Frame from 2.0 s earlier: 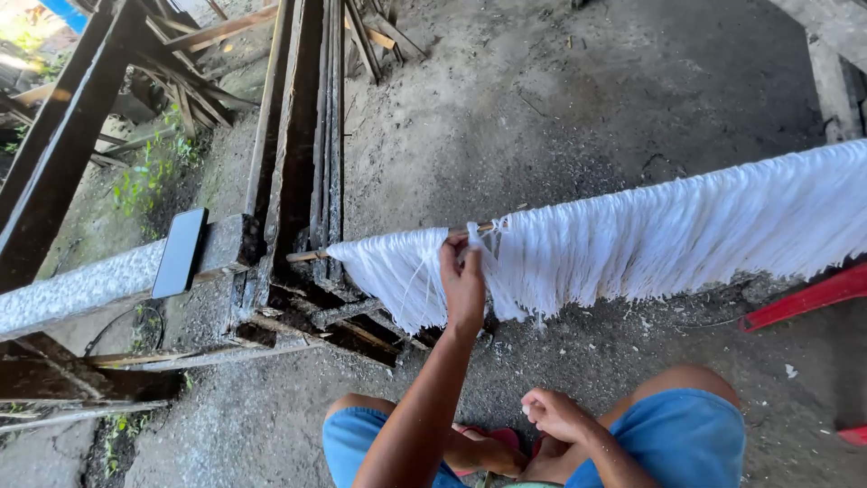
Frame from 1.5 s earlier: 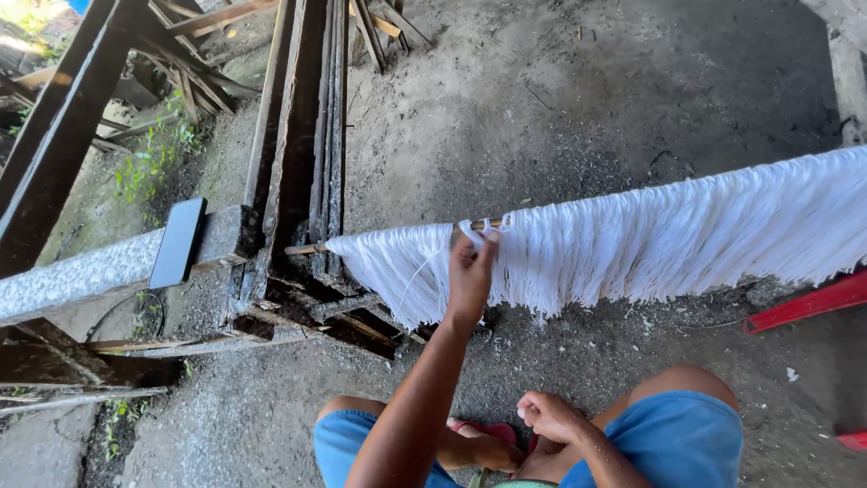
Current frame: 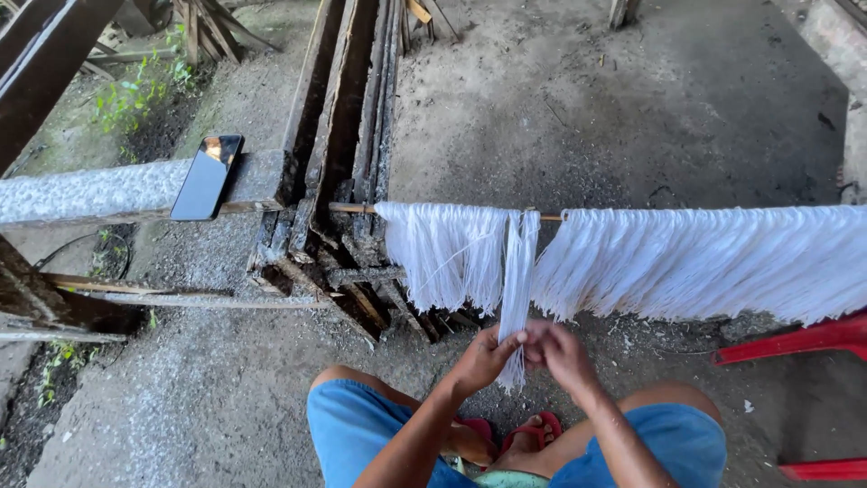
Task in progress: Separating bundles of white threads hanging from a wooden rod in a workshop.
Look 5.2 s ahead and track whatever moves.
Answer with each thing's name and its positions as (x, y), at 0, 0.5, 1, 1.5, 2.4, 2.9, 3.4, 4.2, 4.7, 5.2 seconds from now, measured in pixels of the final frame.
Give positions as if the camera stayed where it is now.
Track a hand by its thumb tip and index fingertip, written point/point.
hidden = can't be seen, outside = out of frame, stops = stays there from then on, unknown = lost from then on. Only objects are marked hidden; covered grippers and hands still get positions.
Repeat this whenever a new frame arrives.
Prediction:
left hand: (537, 332)/(537, 351) (512, 295)/(514, 299) (520, 343)/(524, 342) (474, 314)/(479, 313) (515, 298)/(515, 300) (510, 315)/(507, 318) (506, 301)/(504, 298) (527, 305)/(519, 307) (520, 318)/(522, 321) (501, 327)/(506, 341)
right hand: (536, 336)/(523, 335) (552, 285)/(555, 289) (525, 309)/(532, 324) (560, 303)/(547, 296) (519, 312)/(523, 311) (508, 303)/(510, 303) (539, 294)/(528, 298) (515, 310)/(523, 311) (519, 301)/(525, 321) (511, 314)/(515, 313)

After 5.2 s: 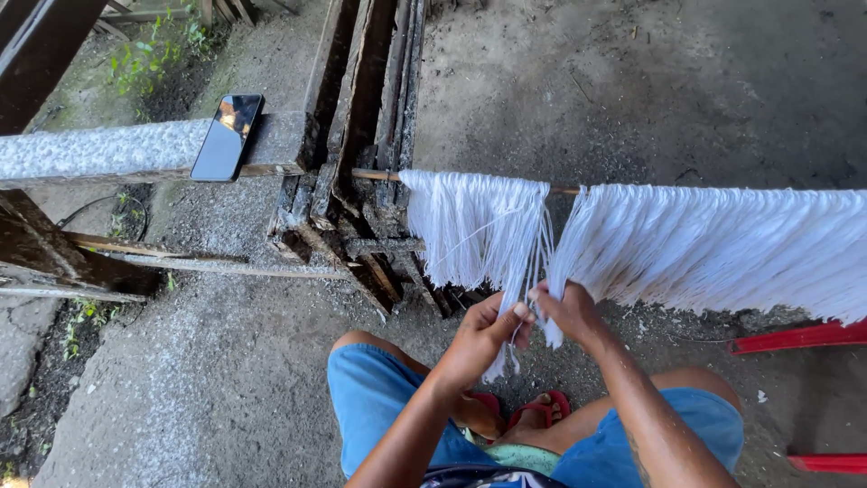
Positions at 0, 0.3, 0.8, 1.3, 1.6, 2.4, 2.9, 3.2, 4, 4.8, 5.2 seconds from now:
bundle of white threads: (536, 274) (550, 271) (539, 276) (542, 277) (542, 273) (558, 283) (546, 282) (455, 220) hidden hidden hidden
bundle of white threads: hidden hidden hidden hidden hidden hidden hidden hidden (555, 217) (556, 260) (548, 279)
left hand: (527, 306)/(530, 320) (552, 291)/(544, 296) (515, 288)/(512, 282) (560, 289)/(558, 289) (531, 276)/(537, 279) (533, 306)/(525, 304) (560, 314)/(567, 326) (433, 241)/(438, 253) (583, 219)/(571, 208) (557, 239)/(566, 240) (549, 346)/(554, 355)
right hand: (532, 294)/(534, 293) (525, 316)/(530, 321) (528, 304)/(521, 323) (574, 319)/(569, 324) (583, 270)/(584, 277) (578, 335)/(585, 372) (492, 436)/(499, 439) (511, 410)/(522, 417) (514, 410)/(524, 417) (524, 393)/(526, 405) (552, 295)/(539, 294)

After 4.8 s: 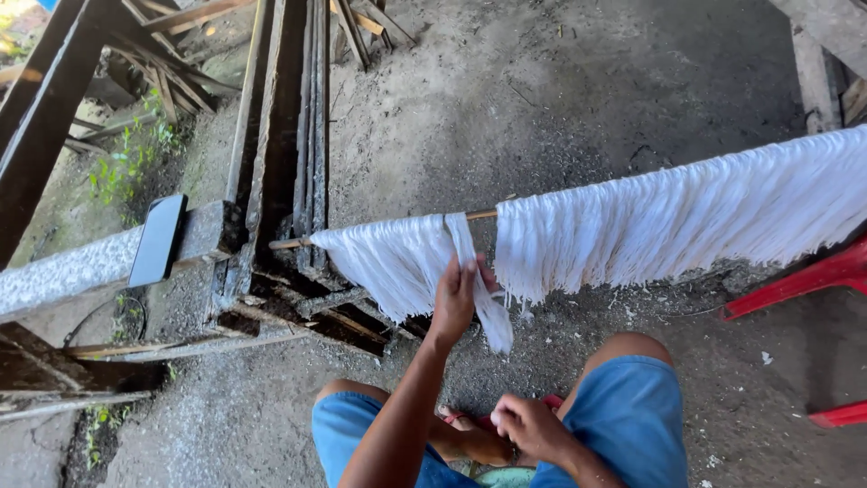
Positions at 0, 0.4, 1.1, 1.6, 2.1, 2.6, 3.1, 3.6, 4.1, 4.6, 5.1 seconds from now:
bundle of white threads: (478, 282) (480, 301) (482, 297) (475, 291) (476, 297) (477, 300) (481, 300) (479, 297) (480, 299) (481, 300) (487, 294)
left hand: (472, 263)/(486, 260) (496, 366)/(505, 374) (456, 317)/(464, 308) (457, 336)/(459, 337) (474, 345)/(474, 342) (472, 348)/(472, 344) (473, 356)/(469, 360) (452, 344)/(457, 349) (457, 347)/(457, 349) (459, 355)/(459, 359) (465, 376)/(479, 402)
right hand: (494, 415)/(500, 427) (481, 318)/(474, 318) (506, 305)/(505, 310) (487, 314)/(484, 311) (463, 326)/(464, 324) (471, 327)/(475, 336) (481, 322)/(477, 317) (475, 330)/(477, 326) (469, 331)/(473, 330) (469, 340)/(465, 335) (495, 336)/(486, 341)

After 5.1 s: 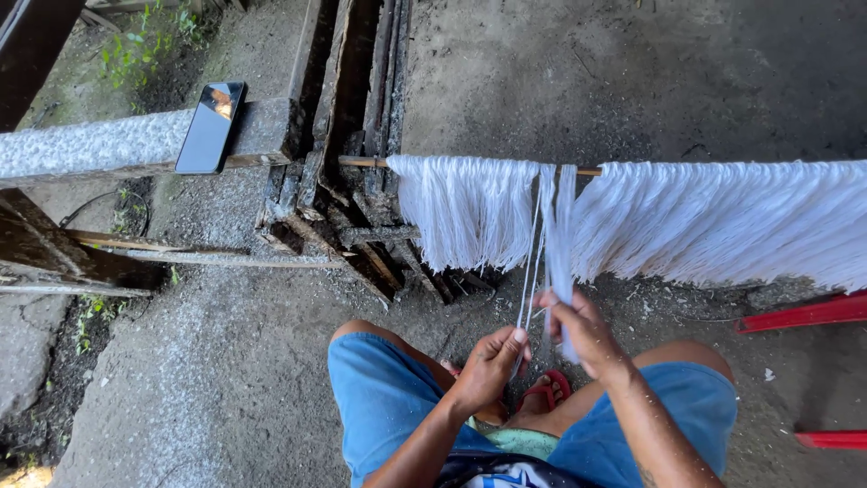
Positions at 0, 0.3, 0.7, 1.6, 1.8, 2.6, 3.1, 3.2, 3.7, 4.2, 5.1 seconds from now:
bundle of white threads: (554, 258) (559, 245) (498, 227) hidden hidden hidden hidden hidden hidden hidden hidden
bundle of white threads: hidden hidden hidden (543, 208) (548, 211) (541, 263) (546, 222) (546, 212) (572, 244) (583, 246) (565, 243)
left hand: (522, 334)/(529, 361) (498, 328)/(495, 337) (562, 256)/(560, 250) (564, 187)/(535, 204) (571, 185)/(567, 199) (547, 333)/(535, 338) (551, 217)/(542, 216) (545, 201)/(533, 204) (557, 192)/(552, 188) (567, 187)/(561, 189) (583, 221)/(576, 220)
right hand: (548, 301)/(536, 305) (561, 283)/(548, 280) (460, 320)/(453, 314) (530, 377)/(528, 380) (531, 379)/(530, 383) (553, 255)/(550, 255) (555, 195)/(558, 187) (565, 180)/(562, 183) (601, 207)/(602, 207) (614, 215)/(620, 219) (606, 231)/(610, 218)

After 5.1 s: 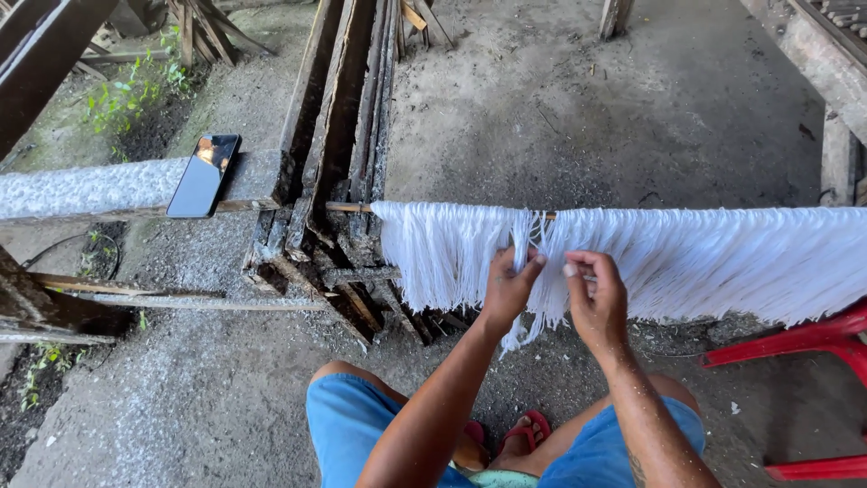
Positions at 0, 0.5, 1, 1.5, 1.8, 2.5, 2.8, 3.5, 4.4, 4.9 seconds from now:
bundle of white threads: (534, 278) (520, 269) (521, 286) (515, 296) (516, 288) (516, 293) (521, 293) (509, 303) (522, 297) (516, 296)
left hand: (549, 258)/(543, 257) (532, 249)/(522, 256) (521, 301)/(532, 309) (533, 331)/(528, 342) (507, 301)/(507, 305) (507, 307)/(508, 310) (493, 300)/(497, 301) (504, 311)/(504, 326) (499, 344)/(496, 348) (507, 350)/(503, 352)
right hand: (570, 267)/(572, 255) (524, 302)/(519, 289) (530, 354)/(523, 326) (520, 292)/(519, 286) (534, 293)/(536, 289) (511, 308)/(514, 310) (552, 302)/(554, 303) (522, 290)/(520, 293) (540, 319)/(535, 316) (511, 340)/(505, 342)

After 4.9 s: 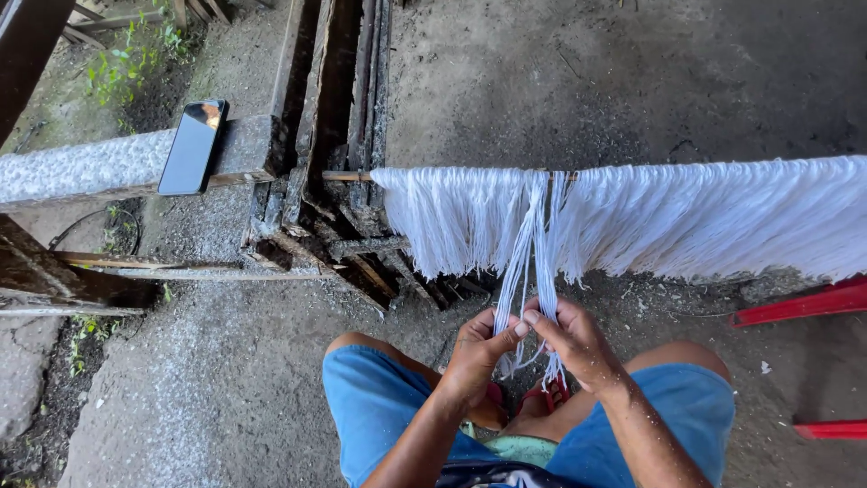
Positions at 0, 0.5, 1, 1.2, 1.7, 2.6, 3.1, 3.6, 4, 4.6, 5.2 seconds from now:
bundle of white threads: (534, 271) (542, 265) (540, 271) (540, 268) (545, 268) (559, 266) (517, 249) (492, 221) hidden hidden hidden
left hand: (524, 327)/(520, 329) (519, 332)/(520, 342) (508, 320)/(515, 326) (526, 322)/(523, 323) (532, 346)/(534, 350) (513, 341)/(525, 355) (509, 293)/(509, 284) (547, 213)/(537, 195) (553, 189)/(539, 184) (541, 187)/(541, 194) (554, 197)/(565, 200)
right hand: (528, 315)/(522, 317) (563, 296)/(569, 294) (528, 309)/(527, 307) (530, 309)/(533, 310) (540, 309)/(521, 303) (555, 307)/(545, 304) (500, 313)/(496, 323) (521, 384)/(521, 378) (527, 382)/(528, 386) stops

